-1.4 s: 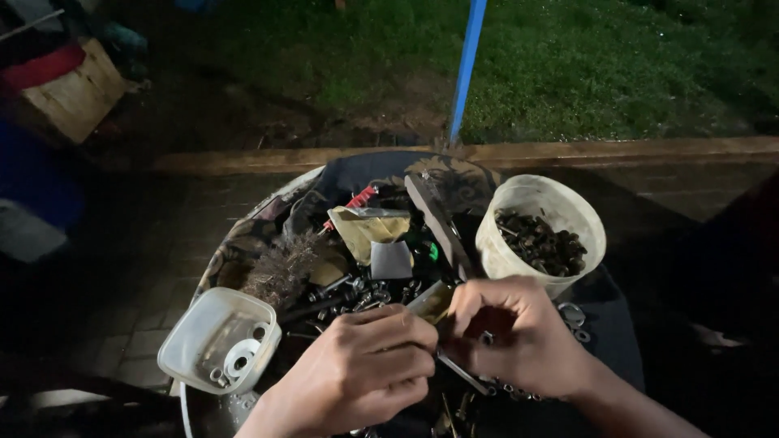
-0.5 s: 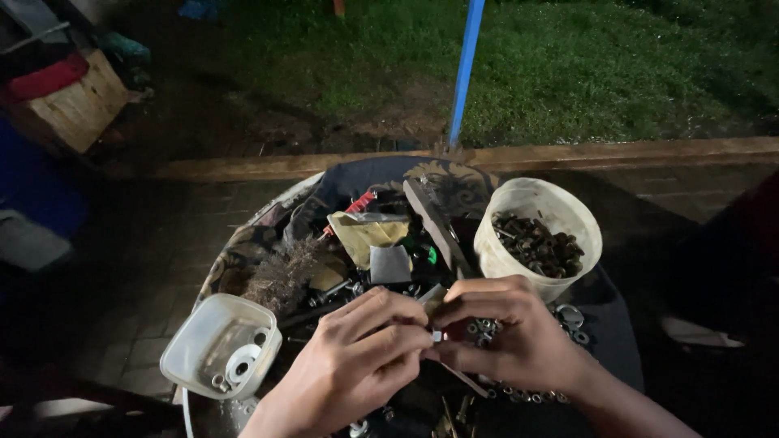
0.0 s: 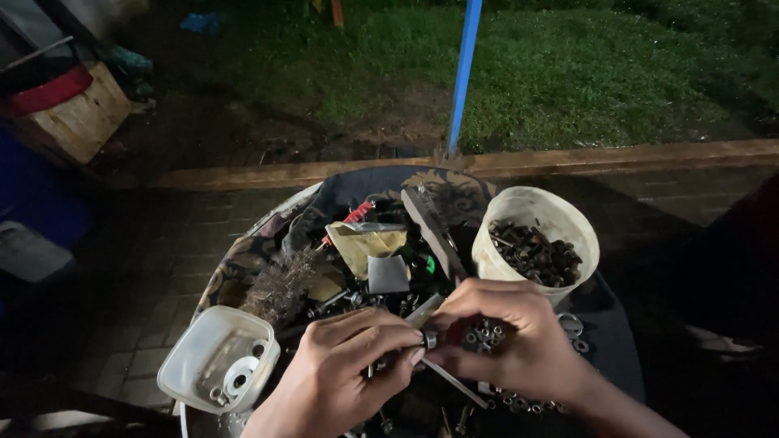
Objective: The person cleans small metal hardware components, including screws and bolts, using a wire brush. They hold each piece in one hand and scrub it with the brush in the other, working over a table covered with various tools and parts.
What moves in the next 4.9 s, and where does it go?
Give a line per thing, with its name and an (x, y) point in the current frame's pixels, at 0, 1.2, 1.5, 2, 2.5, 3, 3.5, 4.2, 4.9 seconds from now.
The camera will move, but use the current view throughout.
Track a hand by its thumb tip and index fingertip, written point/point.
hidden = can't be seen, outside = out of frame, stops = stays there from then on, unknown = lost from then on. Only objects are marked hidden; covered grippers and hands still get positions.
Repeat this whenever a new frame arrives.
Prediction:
small dark piece of sandpaper: (435, 330) (440, 343) (440, 343) (444, 343) (441, 344) (438, 346) (438, 343) (445, 325) (441, 347)
short steel flange bolt: (425, 341) (425, 359) (426, 358) (429, 361) (427, 356) (425, 362) (429, 364) (422, 366) (430, 381)
left hand: (420, 351)/(418, 337) (425, 361)/(423, 357) (425, 362)/(422, 357) (425, 362)/(426, 361) (420, 363)/(421, 360) (417, 363)/(418, 367) (423, 368)/(423, 364) (417, 377)/(407, 377) (421, 375)/(422, 372)
right hand: (420, 363)/(423, 332) (436, 355)/(450, 356) (435, 368)/(453, 359) (455, 349)/(466, 349) (445, 354)/(454, 354) (441, 354)/(457, 353) (460, 352)/(459, 352) (442, 333)/(447, 327) (448, 368)/(458, 352)

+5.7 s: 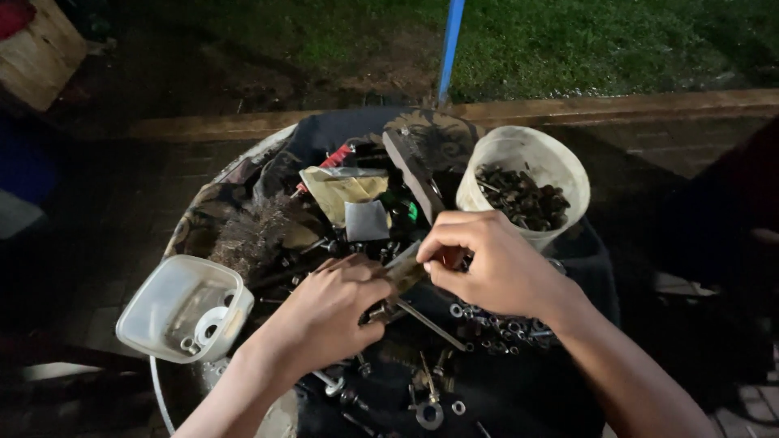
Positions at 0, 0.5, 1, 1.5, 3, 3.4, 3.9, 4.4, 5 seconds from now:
small dark piece of sandpaper: (425, 264) (439, 272) (442, 269) (444, 247) (435, 297) (427, 292) (442, 306) (438, 295) (438, 285)
silver hex-head bolt: hidden hidden hidden (470, 321) (431, 338) (425, 336) (429, 329) (422, 303) (427, 297)
left hand: (376, 323)/(387, 298) (441, 339)/(440, 323) (473, 335)/(471, 323) (469, 338)/(476, 301) (426, 333)/(437, 324) (431, 349)/(424, 321) (431, 332)/(428, 316) (418, 312)/(418, 292) (426, 308)/(427, 286)
right hand: (426, 268)/(421, 271) (445, 277)/(440, 285) (454, 262)/(444, 274) (438, 247)/(434, 246) (444, 305)/(432, 299) (424, 301)/(423, 288) (449, 318)/(447, 299) (441, 312)/(439, 295) (439, 289)/(452, 276)

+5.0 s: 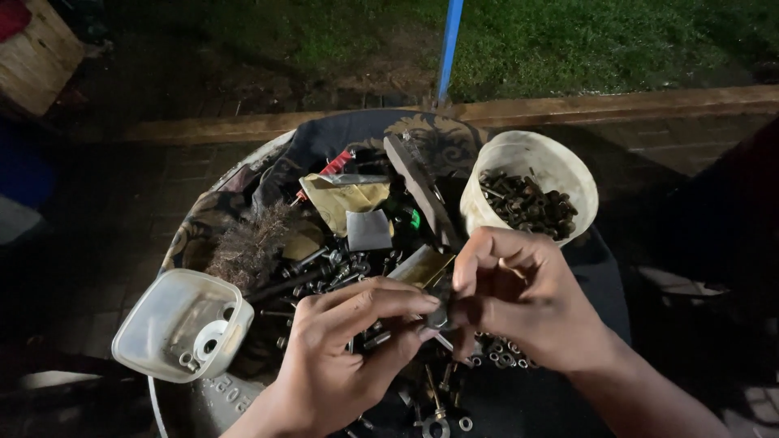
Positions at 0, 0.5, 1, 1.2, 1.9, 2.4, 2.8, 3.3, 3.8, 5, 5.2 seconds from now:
small dark piece of sandpaper: (446, 304) (447, 305) (447, 304) (449, 304) (458, 330) (455, 334) (449, 328) (451, 326) (448, 314) stops
silver hex-head bolt: (435, 318) (434, 310) (433, 315) (434, 317) (440, 336) (441, 333) (438, 330) (440, 333) (439, 325) stops
left hand: (433, 329)/(434, 306) (436, 322)/(438, 297) (436, 319)/(443, 306) (435, 320)/(445, 307) (434, 342)/(440, 333) (439, 347)/(439, 323) (433, 340)/(435, 318) (433, 340)/(439, 319) (435, 333)/(441, 315) stops
right hand: (446, 308)/(460, 295) (447, 307)/(460, 303) (454, 310)/(462, 307) (454, 302)/(464, 304) (463, 325)/(485, 315) (464, 336)/(480, 320) (460, 331)/(477, 313) (448, 326)/(471, 313) (448, 314)/(468, 302) (452, 304)/(471, 298) (447, 306)/(473, 300)

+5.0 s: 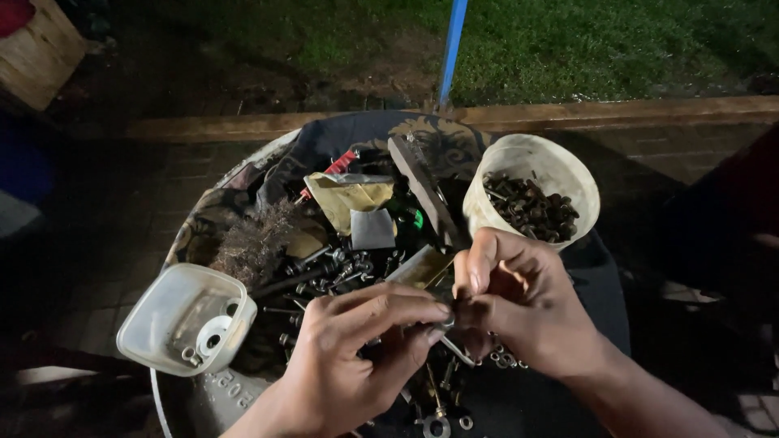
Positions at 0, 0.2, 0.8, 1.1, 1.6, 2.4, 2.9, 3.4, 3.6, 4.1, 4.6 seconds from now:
small dark piece of sandpaper: (454, 308) (453, 306) (452, 304) (452, 311) (442, 273) (438, 324) (444, 327) (444, 325) (444, 325) (443, 322) (439, 308)
silver hex-head bolt: (443, 322) (442, 319) (440, 313) (443, 320) (433, 315) (426, 311) (434, 317) (431, 318) (432, 319) (433, 325) (432, 316)
left hand: (436, 325)/(445, 315) (437, 326)/(446, 314) (430, 325)/(424, 303) (432, 331)/(424, 312) (432, 327)/(419, 307) (427, 325)/(433, 297) (432, 333)/(436, 303) (432, 333)/(434, 308) (430, 332)/(432, 307) (426, 331)/(432, 314) (424, 319)/(425, 310)
right hand: (458, 300)/(477, 295) (453, 303)/(479, 297) (456, 301)/(478, 295) (454, 315)/(482, 312) (445, 274)/(444, 264) (445, 320)/(446, 308) (447, 321)/(453, 312) (447, 326)/(456, 309) (446, 325)/(456, 310) (442, 323)/(454, 313) (441, 313)/(453, 305)

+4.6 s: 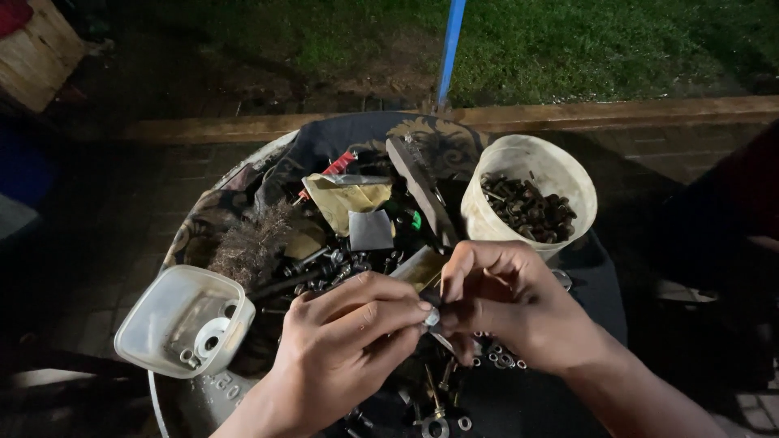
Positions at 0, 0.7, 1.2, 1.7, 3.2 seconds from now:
small dark piece of sandpaper: (437, 309) (441, 316) (441, 312) (440, 314) (437, 334)
silver hex-head bolt: (430, 316) (430, 314) (430, 316) (428, 318) (426, 341)
left hand: (422, 320)/(423, 311) (422, 319)/(425, 309) (422, 321)/(427, 310) (430, 329)/(429, 310) (426, 343)/(434, 322)
right hand: (439, 313)/(451, 306) (437, 315)/(453, 307) (437, 313)/(454, 307) (438, 315)/(454, 303) (430, 336)/(443, 332)

